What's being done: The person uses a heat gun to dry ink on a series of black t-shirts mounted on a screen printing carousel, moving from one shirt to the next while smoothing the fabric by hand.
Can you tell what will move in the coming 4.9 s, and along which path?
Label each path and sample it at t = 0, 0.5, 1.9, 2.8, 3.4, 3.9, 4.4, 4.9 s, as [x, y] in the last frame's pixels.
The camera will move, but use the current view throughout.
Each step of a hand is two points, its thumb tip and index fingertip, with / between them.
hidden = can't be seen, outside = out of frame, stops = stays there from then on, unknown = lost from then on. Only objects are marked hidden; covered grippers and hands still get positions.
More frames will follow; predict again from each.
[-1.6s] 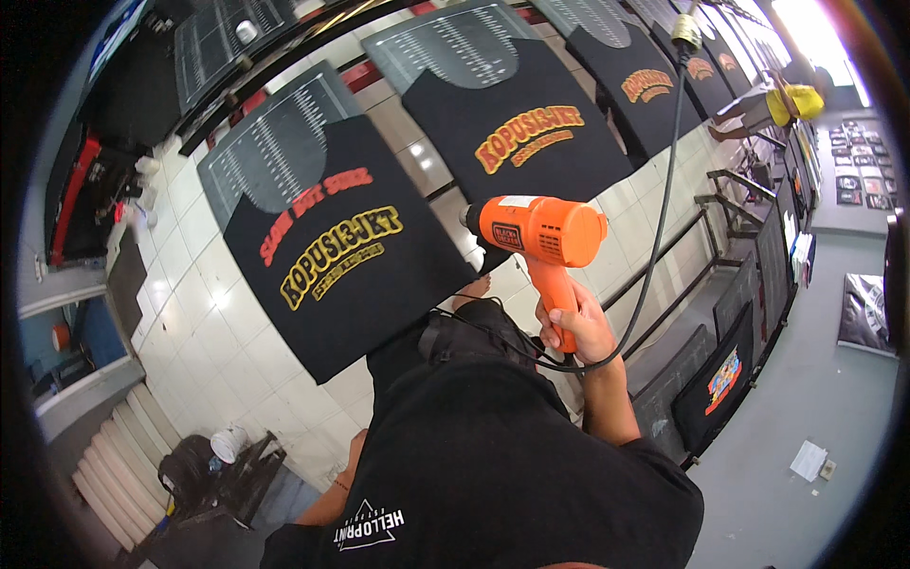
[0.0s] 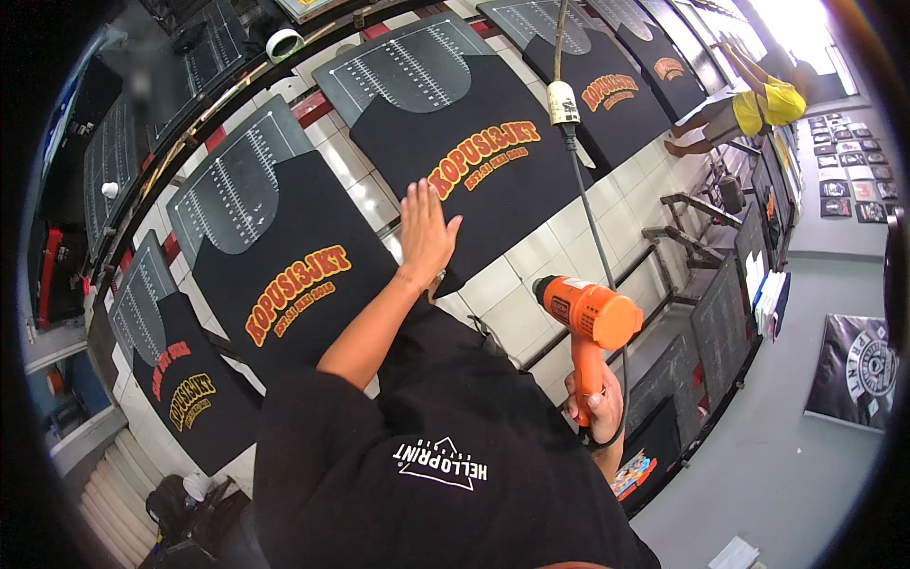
orange heat gun: [589, 319] [641, 233] [631, 250] [698, 191] [706, 116] [678, 75] [675, 59] [664, 57]
black power cord with white socket: [594, 235] [622, 162] [629, 162] [543, 209] [526, 172] [493, 220] [532, 199] [532, 199]
left hand: [458, 217]/[431, 187] [558, 235]/[547, 202] [674, 181]/[643, 159] [552, 207]/[562, 211] [533, 173]/[542, 185] [504, 217]/[488, 222] [592, 116]/[572, 100] [593, 127]/[575, 108]
right hand: [593, 394]/[576, 362] [670, 282]/[642, 273] [635, 263]/[633, 263] [693, 224]/[690, 209] [713, 149]/[703, 143] [693, 102]/[682, 106] [694, 83]/[685, 88] [683, 79]/[675, 88]

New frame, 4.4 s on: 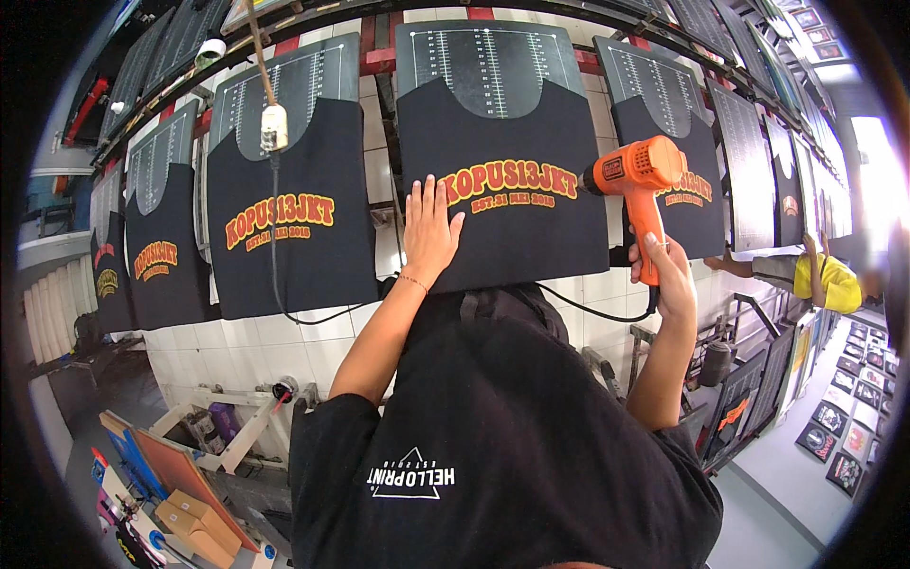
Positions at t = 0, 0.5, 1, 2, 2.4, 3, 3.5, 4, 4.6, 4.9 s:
orange heat gun: [638, 175] [626, 165] [611, 159] [615, 166] [616, 177] [598, 166] [590, 144] [587, 156] [574, 160] [567, 151]
left hand: [460, 214]/[440, 183] [454, 229]/[437, 196] [384, 218]/[405, 201] [367, 235]/[381, 255] [354, 241]/[371, 260] [339, 233]/[342, 246] [366, 214]/[359, 232] [360, 210]/[357, 229] stops
right hand: [648, 232]/[634, 231] [634, 215]/[620, 223] [618, 207]/[614, 222] [620, 214]/[617, 229] [625, 226]/[621, 240] [605, 217]/[604, 233] [601, 192]/[596, 208] [605, 207]/[603, 221] [594, 212]/[592, 225] [586, 202]/[585, 214]

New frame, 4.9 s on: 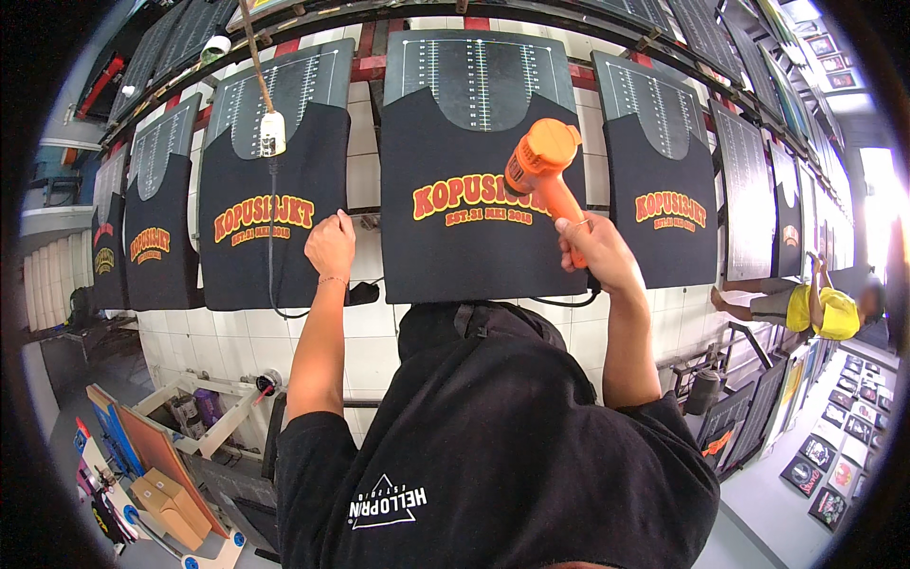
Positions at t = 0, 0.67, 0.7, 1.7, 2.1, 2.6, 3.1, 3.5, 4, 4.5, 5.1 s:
orange heat gun: [542, 165] [529, 170] [531, 171] [500, 153] [501, 164] [484, 151] [468, 159] [459, 172] [450, 159] [423, 163] [420, 166]
right hand: [557, 219]/[557, 232] [548, 223]/[552, 238] [550, 225]/[554, 239] [519, 208]/[522, 219] [522, 225]/[527, 235] [502, 209]/[514, 228] [493, 218]/[503, 231] [491, 230]/[502, 239] [480, 215]/[488, 226] [457, 215]/[468, 227] [453, 221]/[464, 231]

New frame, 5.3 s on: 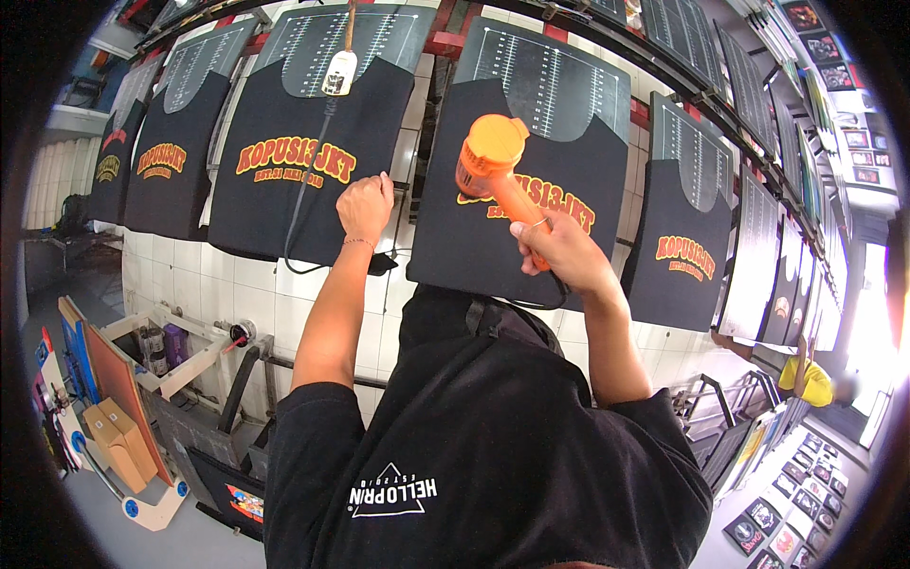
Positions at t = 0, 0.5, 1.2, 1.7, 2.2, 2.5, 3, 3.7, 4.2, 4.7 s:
orange heat gun: [491, 159] [486, 166] [523, 186] [538, 185] [564, 190] [576, 194] [592, 205] [615, 224] [596, 218] [636, 226]
left hand: [385, 175]/[378, 192] [385, 174]/[377, 191] [383, 176]/[377, 193] [383, 174]/[375, 192] [382, 175]/[374, 191] [381, 175]/[372, 192] [382, 174]/[373, 191] [477, 199]/[462, 164] [480, 234]/[472, 195] [491, 231]/[482, 192]
right hand: [514, 224]/[519, 238] [510, 233]/[516, 244] [546, 250]/[549, 262] [545, 253]/[550, 267] [567, 254]/[568, 269] [579, 257]/[577, 269] [590, 266]/[587, 277] [612, 279]/[604, 289] [583, 272]/[574, 280] [616, 269]/[607, 277]

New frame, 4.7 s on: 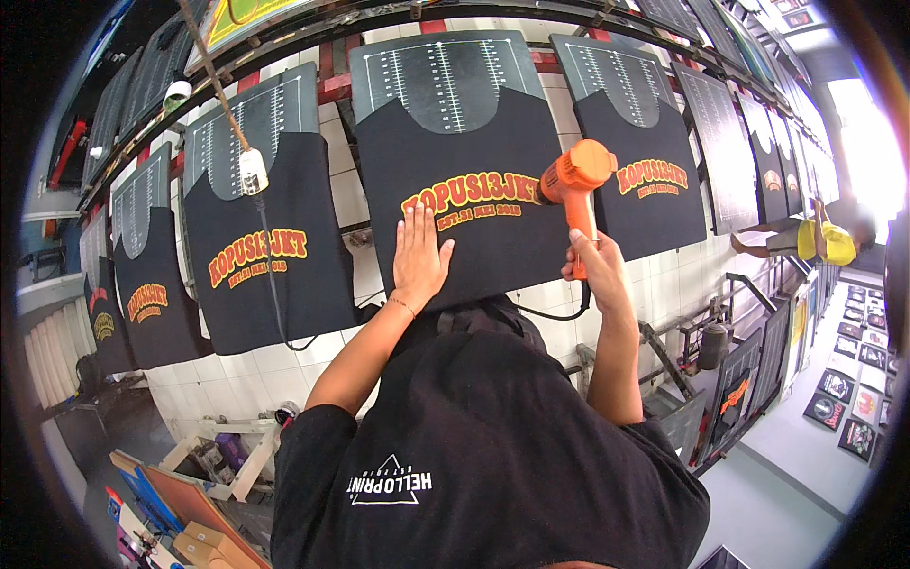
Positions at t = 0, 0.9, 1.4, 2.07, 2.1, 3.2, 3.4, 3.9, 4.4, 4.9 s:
orange heat gun: [576, 179] [411, 225] [615, 172] [672, 152] [670, 152] [663, 153] [664, 165] [666, 154] [670, 160] [675, 146]
black power cord with white socket: [276, 310] [276, 310] [458, 280] [568, 241] [565, 242] [564, 236] stops
left hand: [450, 241]/[426, 210] [262, 302]/[247, 300] [448, 283]/[440, 285] [518, 243]/[509, 251] [516, 243]/[508, 252] stops
right hand: [573, 229]/[569, 239] [458, 273]/[462, 274] [637, 224]/[625, 229] [690, 191]/[687, 202] [689, 191]/[686, 203] [683, 189]/[679, 198] [689, 199]/[684, 206] [687, 192]/[681, 200] [694, 192]/[689, 201] [694, 184]/[689, 194]

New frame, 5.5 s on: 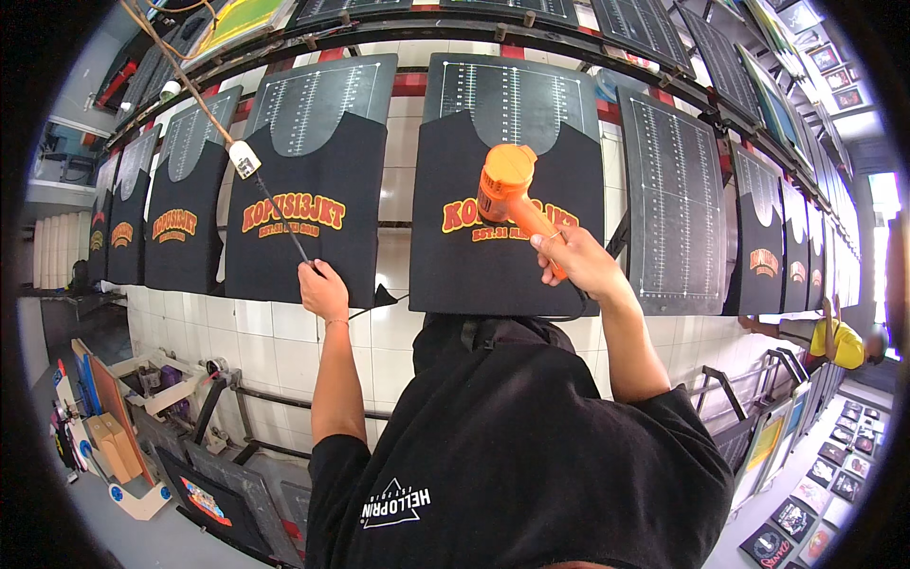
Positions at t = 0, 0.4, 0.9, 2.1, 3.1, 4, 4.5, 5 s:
orange heat gun: [508, 185] [517, 185] [535, 181] [574, 179] [598, 189] [614, 218] [614, 199] [589, 226]
black power cord with white socket: [306, 259] [306, 260] [305, 259] [306, 257] [426, 251] [394, 250] stops
left hand: [317, 260]/[314, 267] [317, 261]/[313, 268] [317, 261]/[313, 267] [317, 259]/[312, 265] [443, 259]/[444, 271] [405, 213]/[414, 211] [460, 230]/[452, 199] [462, 248]/[454, 213]
right hand: [534, 236]/[539, 250] [543, 235]/[548, 250] [556, 232]/[558, 242] [582, 232]/[578, 247] [598, 243]/[593, 256] [612, 267]/[604, 277] [608, 245]/[599, 258] [594, 279]/[588, 290]

